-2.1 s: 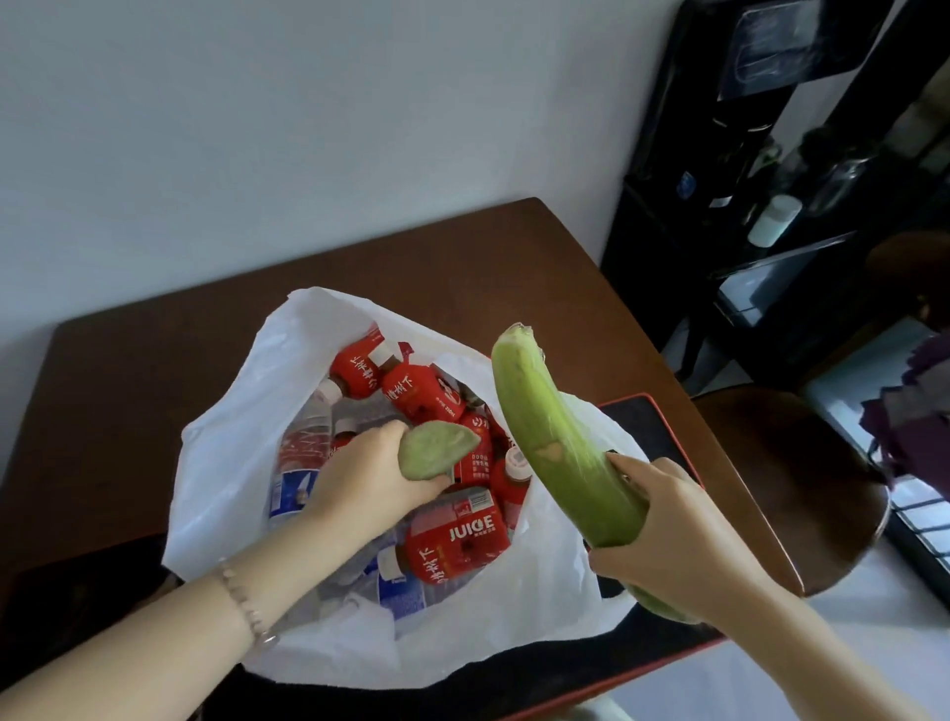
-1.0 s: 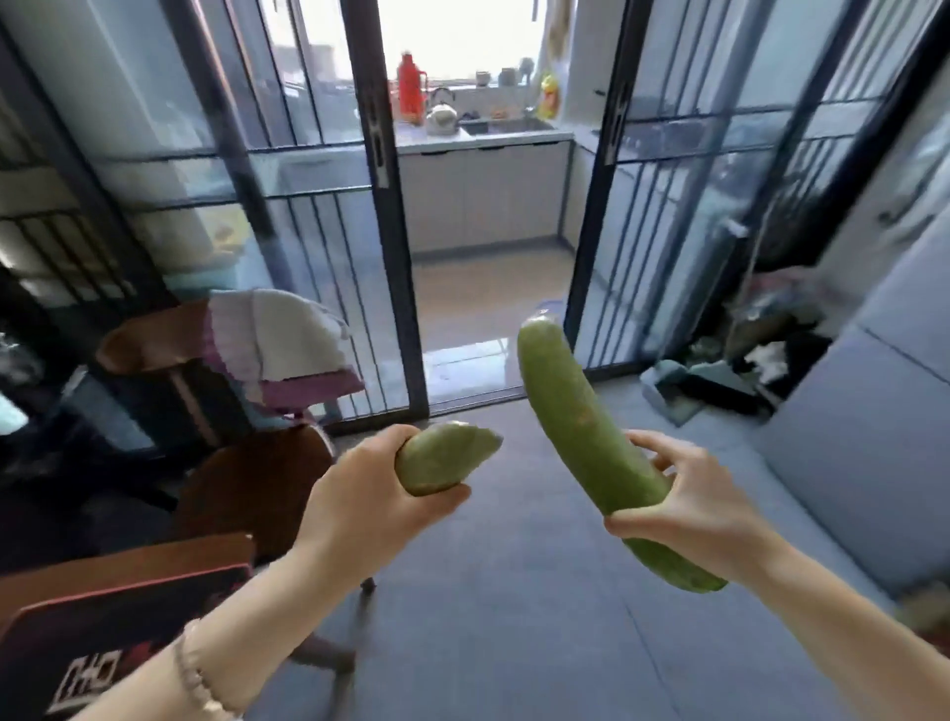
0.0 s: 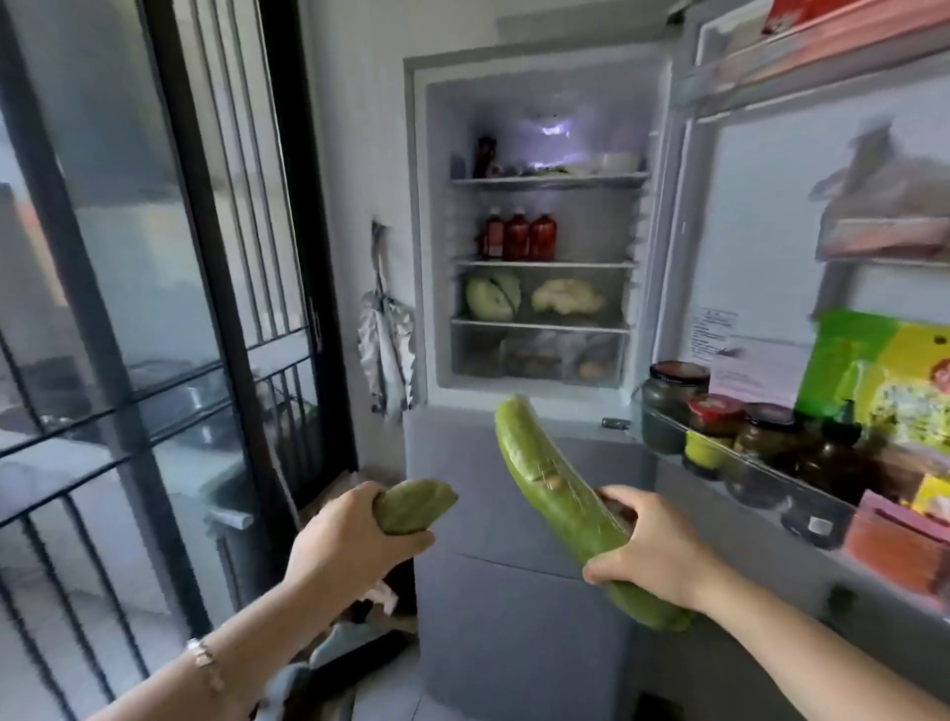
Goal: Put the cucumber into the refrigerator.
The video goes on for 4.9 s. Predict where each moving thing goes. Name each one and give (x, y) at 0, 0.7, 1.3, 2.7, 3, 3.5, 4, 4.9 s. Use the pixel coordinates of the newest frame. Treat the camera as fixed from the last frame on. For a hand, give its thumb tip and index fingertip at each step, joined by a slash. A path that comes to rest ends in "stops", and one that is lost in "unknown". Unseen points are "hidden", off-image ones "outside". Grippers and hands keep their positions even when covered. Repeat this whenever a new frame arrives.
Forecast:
long green gourd in plastic wrap: (574, 514) (555, 322) (570, 309) (572, 306) (569, 304) (577, 306) (577, 306) (570, 303)
short pale green wrapped vegetable: (413, 505) (496, 333) (522, 314) (544, 331) (539, 319) (544, 304) (525, 288) (528, 291)
left hand: (437, 529)/(399, 511) (509, 338)/(490, 333) (528, 317)/(521, 300) (539, 340)/(554, 319) (537, 328)/(542, 303) (518, 318)/(521, 284) (496, 320)/(507, 284) (498, 316)/(507, 281)
right hand: (580, 579)/(579, 499) (548, 335)/(555, 332) (581, 313)/(572, 300) (564, 312)/(576, 293) (560, 299)/(573, 283) (531, 309)/(540, 290) (528, 296)/(528, 275) (548, 304)/(555, 291)

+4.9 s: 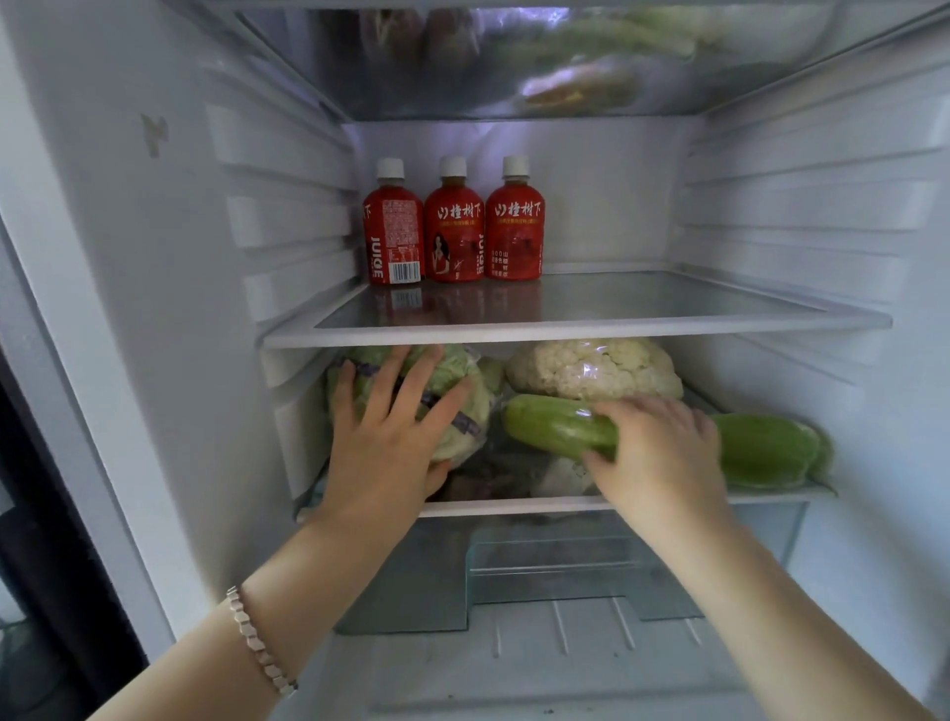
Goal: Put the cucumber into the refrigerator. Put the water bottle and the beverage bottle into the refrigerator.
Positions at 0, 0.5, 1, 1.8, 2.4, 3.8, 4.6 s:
long green gourd in plastic wrap: (661, 439) (632, 431) (655, 434) stops
left hand: (437, 468)/(457, 377) (436, 476)/(458, 383) (417, 589)/(419, 519) unknown
right hand: (584, 434)/(590, 388) (603, 462)/(599, 409) (561, 599)/(530, 547) unknown

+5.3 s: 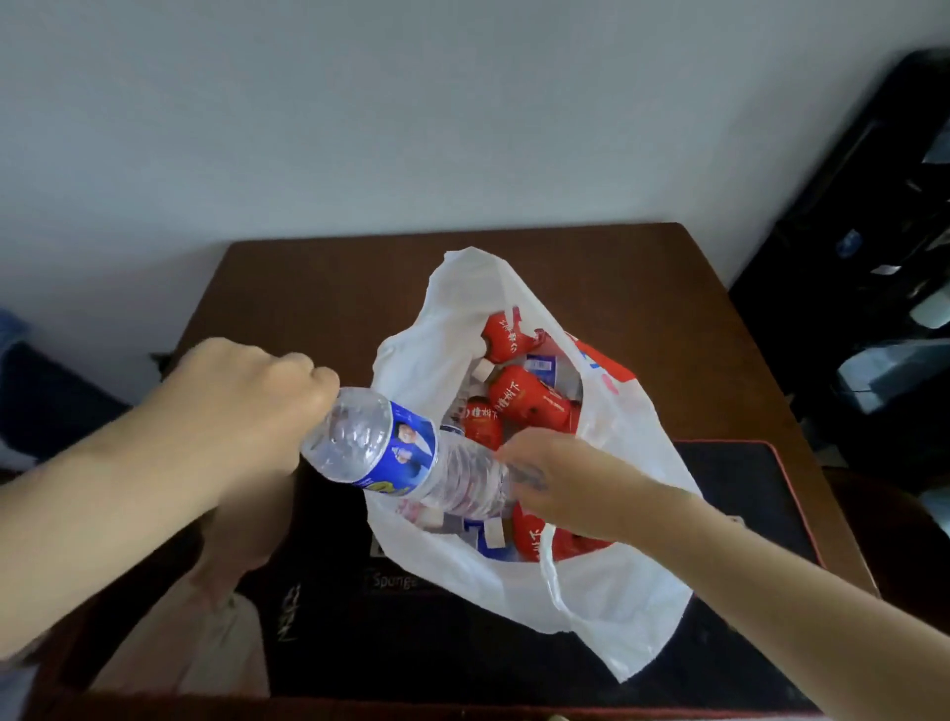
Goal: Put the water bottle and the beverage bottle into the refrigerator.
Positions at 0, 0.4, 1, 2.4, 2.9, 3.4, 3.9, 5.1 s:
red juice bottle with white cap: (546, 535) (544, 524) (598, 469) hidden hidden hidden hidden hidden
right hand: (505, 480)/(483, 454) (542, 559)/(522, 477) (560, 520)/(589, 423) unknown

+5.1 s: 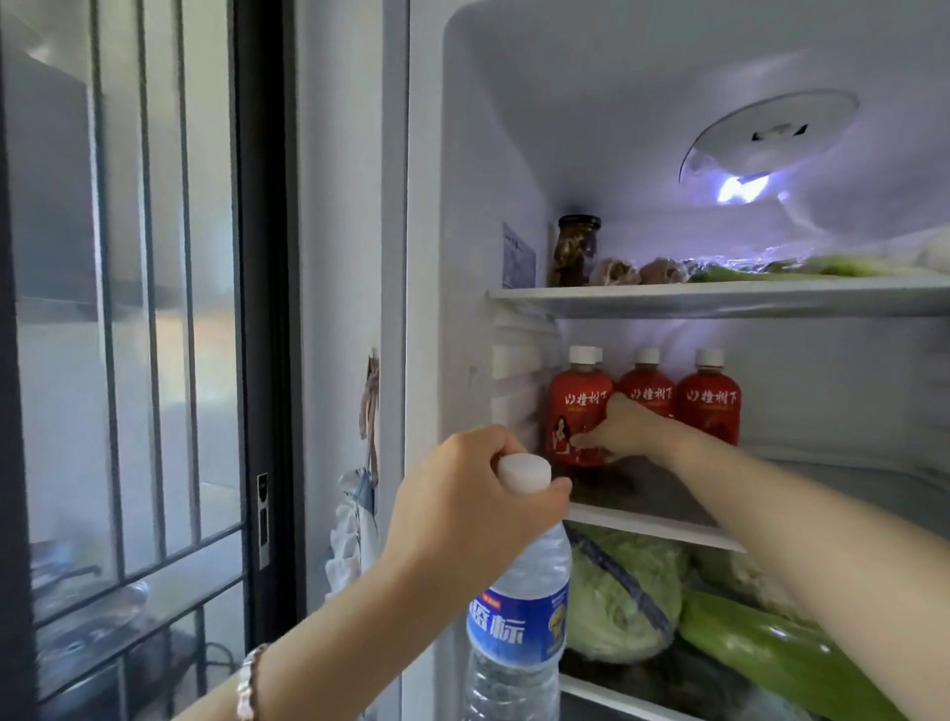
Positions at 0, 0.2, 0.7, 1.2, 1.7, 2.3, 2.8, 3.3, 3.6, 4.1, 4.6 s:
clear water bottle with blue label: (518, 612) (511, 609) (852, 558) hidden outside outside (926, 447) (926, 447) (926, 447) (894, 450) outside
left hand: (572, 473)/(532, 480) (564, 482)/(521, 486) (795, 304)/(729, 326) (816, 482)/(785, 450) (704, 491)/(697, 506) (701, 498)/(697, 513) (697, 500)/(703, 500) (689, 496)/(695, 495) (687, 495)/(694, 500) (686, 496)/(693, 504) (591, 642)/(577, 556)
right hand: (566, 444)/(598, 406) (556, 441)/(583, 422) (679, 541)/(650, 432) (920, 443)/outside outside/(922, 456) outside/(931, 465) (715, 431)/(734, 422) (690, 419)/(720, 402) (758, 424)/(757, 395) (921, 453)/(914, 449) (696, 579)/(674, 553)

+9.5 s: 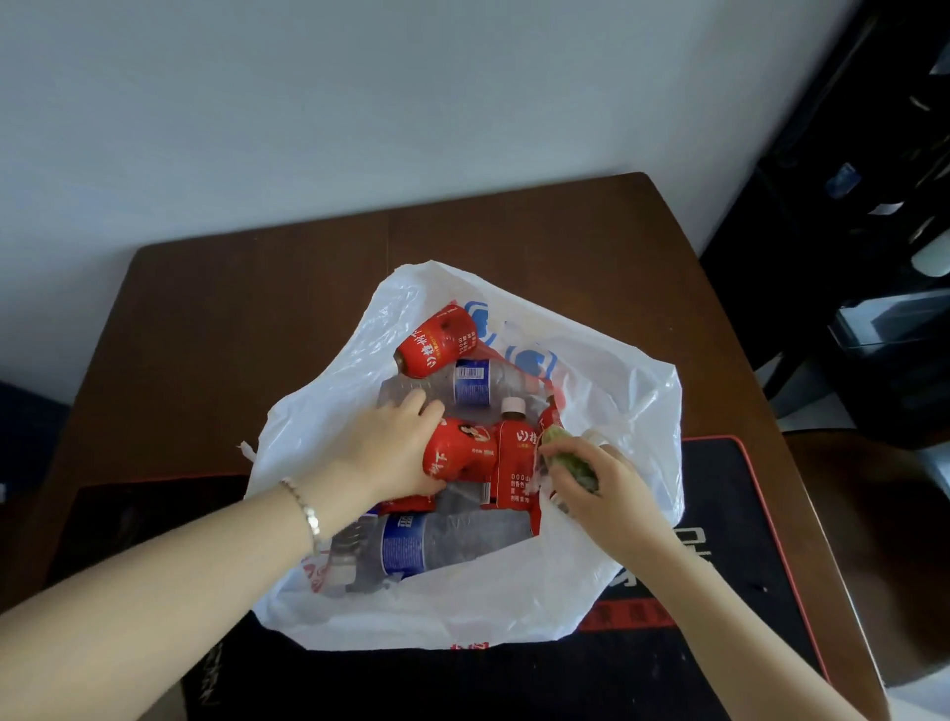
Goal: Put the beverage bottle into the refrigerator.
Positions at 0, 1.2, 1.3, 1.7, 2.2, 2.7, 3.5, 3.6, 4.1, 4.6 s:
red juice bottle with white cap: (453, 449) (451, 485) (447, 496) (858, 597) hidden hidden hidden hidden hidden hidden
small cucumber in plastic wrap: (572, 461) (576, 475) (610, 484) outside hidden hidden hidden hidden hidden hidden
left hand: (460, 472)/(449, 401) (481, 440)/(448, 452) (492, 422)/(461, 438) (878, 629)/(874, 623) unknown
right hand: (544, 460)/(536, 454) (545, 477)/(532, 456) (572, 482)/(561, 457) outside unknown

